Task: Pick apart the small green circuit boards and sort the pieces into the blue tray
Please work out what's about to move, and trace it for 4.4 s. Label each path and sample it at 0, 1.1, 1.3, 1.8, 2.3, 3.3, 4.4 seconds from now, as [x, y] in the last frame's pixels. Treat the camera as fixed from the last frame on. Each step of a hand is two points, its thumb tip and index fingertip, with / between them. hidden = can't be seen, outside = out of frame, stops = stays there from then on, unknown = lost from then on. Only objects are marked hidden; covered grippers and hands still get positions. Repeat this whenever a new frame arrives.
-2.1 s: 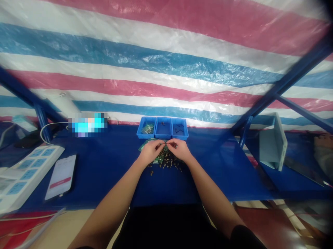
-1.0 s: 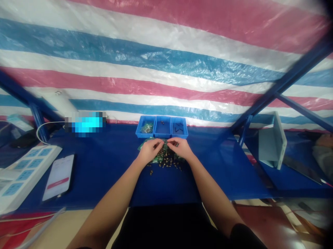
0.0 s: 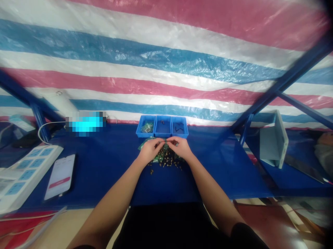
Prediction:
small clear bag with green circuit board: hidden hidden hidden hidden [179, 146] [181, 143] [172, 149]
small black and brass component: [165, 141] [170, 138] [170, 131] [164, 123] hidden hidden hidden
right hand: [168, 144]/[167, 141] [173, 140]/[170, 138] [172, 134]/[169, 131] [166, 124]/[165, 125] [174, 120]/[171, 119] [183, 138]/[184, 141] [171, 145]/[170, 144]

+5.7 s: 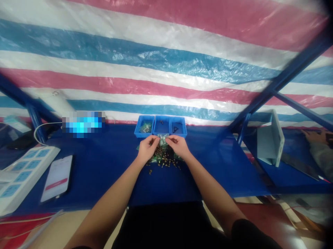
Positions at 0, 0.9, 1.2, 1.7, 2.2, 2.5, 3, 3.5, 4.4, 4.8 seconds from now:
right hand: [166, 140]/[165, 140] [169, 140]/[166, 138] [168, 140]/[167, 139] [168, 139]/[173, 138] [166, 140]/[166, 140] [167, 139]/[167, 139] [167, 140]/[167, 139] [166, 141]/[169, 137] [166, 140]/[166, 140] [169, 137]/[167, 140]

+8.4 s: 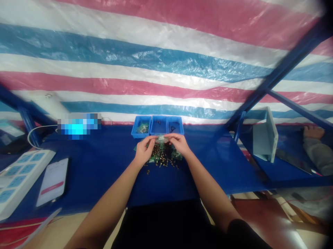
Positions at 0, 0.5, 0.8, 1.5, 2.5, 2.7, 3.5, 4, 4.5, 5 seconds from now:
left hand: [155, 141]/[157, 138] [157, 142]/[157, 141] [159, 144]/[156, 142] [160, 144]/[159, 143] [160, 144]/[157, 145] [159, 142]/[157, 144] [155, 140]/[154, 140] stops
right hand: [168, 138]/[165, 137] [163, 142]/[164, 139] [162, 143]/[163, 142] [162, 142]/[165, 144] [164, 139]/[165, 137] [163, 141]/[165, 142] [165, 138]/[165, 138] [164, 140]/[165, 142] [166, 138]/[163, 138] [165, 138]/[167, 135]

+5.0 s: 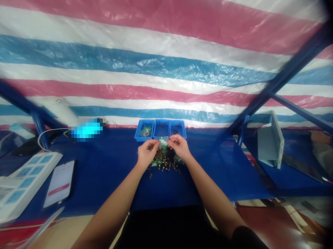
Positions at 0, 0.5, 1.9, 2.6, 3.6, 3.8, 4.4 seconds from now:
small clear bag with green circuit board: [163, 142] [162, 142] [164, 144] [163, 144] [140, 131] [142, 129] [146, 130]
left hand: [159, 145]/[157, 143] [159, 143]/[157, 140] [159, 146]/[160, 144] [160, 146]/[159, 145] [144, 139]/[141, 134] [144, 138]/[141, 132] [149, 140]/[151, 138]
right hand: [168, 142]/[169, 139] [167, 143]/[167, 142] [167, 143]/[169, 139] [166, 145]/[167, 144] [171, 139]/[170, 139] [170, 140]/[168, 140] [167, 149]/[164, 147]

